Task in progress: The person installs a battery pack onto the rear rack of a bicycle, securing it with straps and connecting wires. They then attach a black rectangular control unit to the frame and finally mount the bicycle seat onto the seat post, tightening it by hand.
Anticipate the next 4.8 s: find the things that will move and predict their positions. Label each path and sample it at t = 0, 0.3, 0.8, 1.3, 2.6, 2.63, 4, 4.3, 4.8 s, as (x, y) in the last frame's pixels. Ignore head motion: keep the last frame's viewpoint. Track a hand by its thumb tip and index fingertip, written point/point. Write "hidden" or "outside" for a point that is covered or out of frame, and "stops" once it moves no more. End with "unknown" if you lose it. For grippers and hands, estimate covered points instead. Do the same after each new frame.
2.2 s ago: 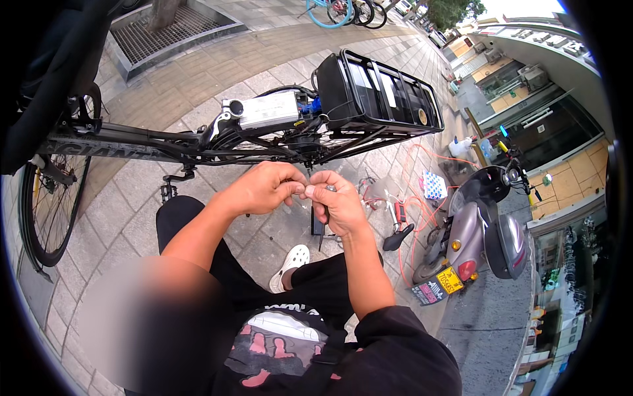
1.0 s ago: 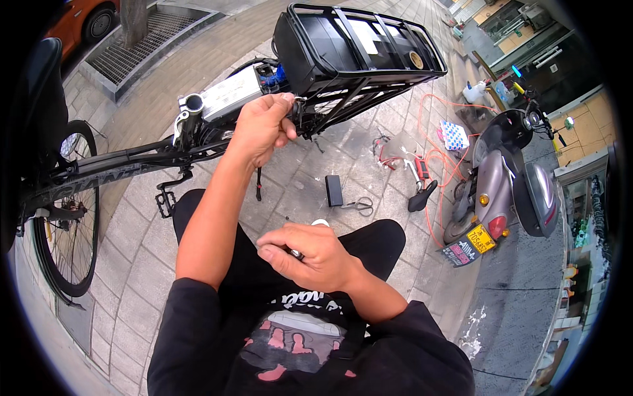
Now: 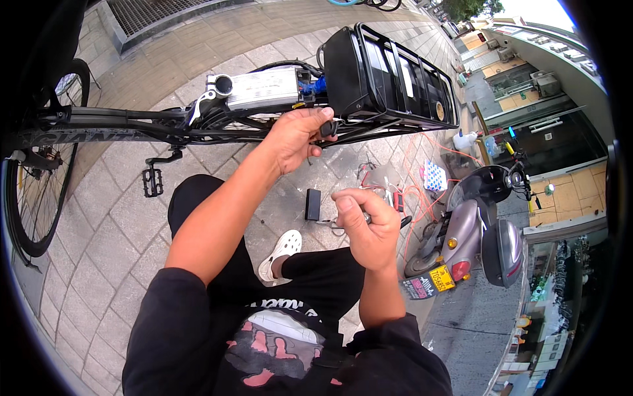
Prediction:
dark-handled screwdriver: (354, 220) (402, 130) (298, 62) (290, 69) hidden hidden hidden hidden hidden
small black wired connector: (327, 129) (336, 131) (345, 135) (346, 135) (348, 135) (348, 134) hidden hidden (347, 132)
left hand: (331, 109)/(333, 118) (331, 110)/(343, 115) (335, 115)/(349, 116) (336, 117)/(349, 117) (338, 117)/(348, 116) (337, 117)/(348, 116) (335, 110)/(347, 107) stops
right hand: (338, 207)/(337, 197) (427, 120)/(438, 86) (287, 70)/(282, 62) (283, 81)/(276, 75) (267, 101)/(262, 93) (267, 103)/(262, 95) (270, 120)/(265, 114) (278, 120)/(270, 115) (268, 122)/(267, 112)

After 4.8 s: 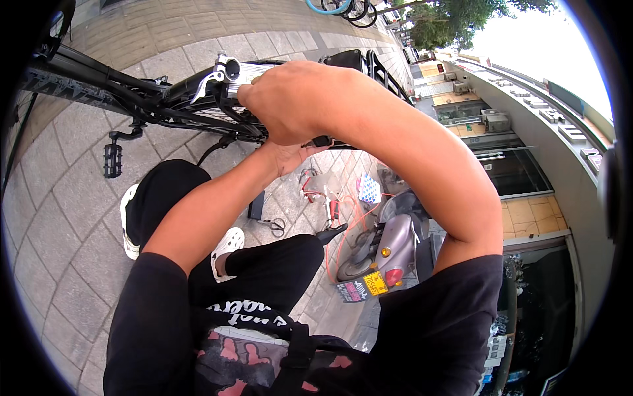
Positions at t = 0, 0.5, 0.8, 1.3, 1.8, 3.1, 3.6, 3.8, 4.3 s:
dark-handled screwdriver: hidden hidden hidden hidden hidden hidden (264, 105) (293, 107) (285, 119)
left hand: (322, 121)/(324, 117) (320, 118)/(330, 111) (324, 122)/(327, 119) (322, 119)/(326, 113) (323, 123)/(326, 115) (323, 120)/(329, 120) (270, 67)/(273, 114) (291, 69)/(284, 106) (282, 115)/(257, 137)
right hand: (267, 120)/(264, 108) (274, 126)/(265, 118) (269, 117)/(271, 106) (278, 130)/(268, 116) (267, 122)/(267, 118) (271, 111)/(274, 97) (268, 122)/(285, 106) (334, 100)/(338, 80) (370, 96)/(363, 97)

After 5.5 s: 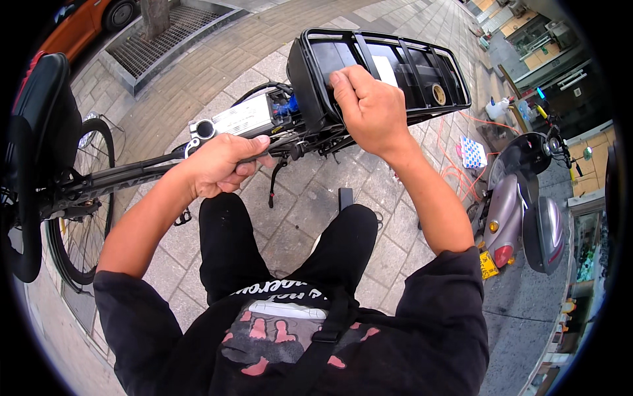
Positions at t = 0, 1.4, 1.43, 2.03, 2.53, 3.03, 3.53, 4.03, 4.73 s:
dark-handled screwdriver: (269, 148) (282, 141) (285, 139) (266, 152) (269, 153) (283, 140) (281, 142) (252, 88) (265, 74)
left hand: (265, 137)/(265, 166) (277, 138)/(270, 156) (278, 142)/(267, 151) (271, 137)/(275, 159) (272, 137)/(273, 170) (280, 141)/(265, 160) (275, 153)/(257, 146) (246, 90)/(239, 90) (261, 77)/(259, 81)
right hand: (334, 76)/(341, 85) (342, 76)/(347, 84) (342, 76)/(347, 83) (344, 76)/(348, 85) (344, 79)/(348, 87) (345, 80)/(348, 86) (345, 78)/(349, 87) (347, 73)/(351, 85) (343, 75)/(353, 95)

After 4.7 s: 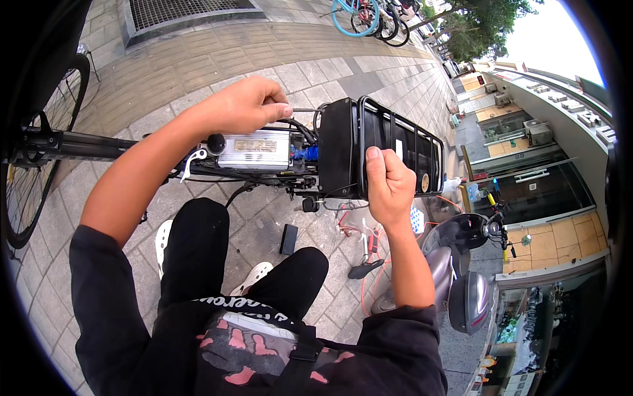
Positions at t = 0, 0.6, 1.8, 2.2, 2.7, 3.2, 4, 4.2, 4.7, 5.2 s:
dark-handled screwdriver: (293, 110) (277, 108) (290, 108) (296, 102) (291, 99) (314, 138) (333, 94) (335, 95) (327, 89) (281, 111)
left hand: (290, 113)/(282, 112) (292, 99)/(276, 123) (289, 111)/(277, 113) (287, 109)/(289, 97) (305, 116)/(293, 113) (335, 146)/(326, 147) (343, 133)/(339, 104) (346, 129)/(342, 106) (342, 105)/(332, 99) (307, 109)/(307, 117)
right hand: (371, 151)/(369, 170) (369, 152)/(371, 173) (362, 154)/(364, 177) (360, 149)/(363, 171) (347, 164)/(361, 168) (337, 178)/(358, 166) (344, 144)/(352, 153) (344, 143)/(356, 152) (344, 142)/(355, 145) (342, 141)/(359, 144)

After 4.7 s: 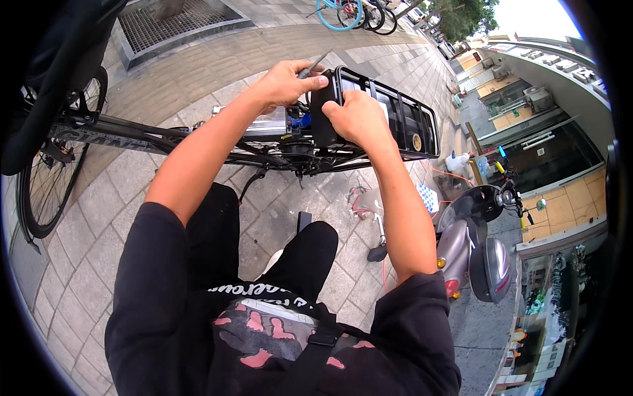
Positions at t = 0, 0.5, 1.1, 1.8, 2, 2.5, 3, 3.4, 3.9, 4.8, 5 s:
dark-handled screwdriver: (310, 69) (272, 89) (329, 70) (336, 71) (342, 70) (334, 70) (328, 68) (324, 66) (298, 84) (284, 81) (284, 80)
left hand: (324, 80)/(317, 78) (292, 84)/(294, 92) (324, 96)/(341, 81) (329, 89)/(339, 77) (331, 91)/(340, 79) (330, 89)/(340, 77) (330, 92)/(345, 79) (330, 88)/(345, 67) (293, 91)/(295, 93) (292, 88)/(293, 79) (291, 89)/(293, 79)
right hand: (330, 109)/(342, 112) (327, 107)/(345, 110) (331, 106)/(343, 105) (251, 106)/(260, 112) (269, 94)/(278, 101) (241, 112)/(249, 115) (283, 142)/(297, 156) (335, 111)/(355, 122) (333, 109)/(344, 117) (333, 107)/(345, 120) (334, 108)/(349, 121)

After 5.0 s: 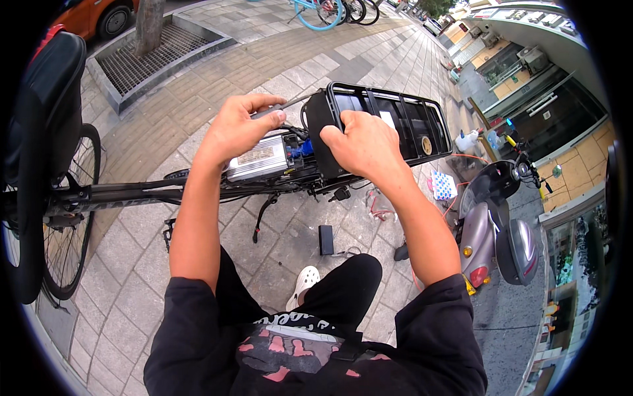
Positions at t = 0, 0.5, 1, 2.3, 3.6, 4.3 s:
dark-handled screwdriver: (273, 109) (266, 91) (268, 90) (270, 96) (282, 159) (293, 175)
left hand: (282, 118)/(283, 105) (274, 86)/(273, 83) (262, 82)/(247, 96) (276, 84)/(273, 105) (282, 164)/(276, 174) (290, 177)/(283, 190)
right hand: (333, 131)/(352, 141) (331, 131)/(345, 140) (329, 131)/(343, 138) (327, 129)/(345, 138) (328, 130)/(351, 141) (323, 121)/(339, 111)

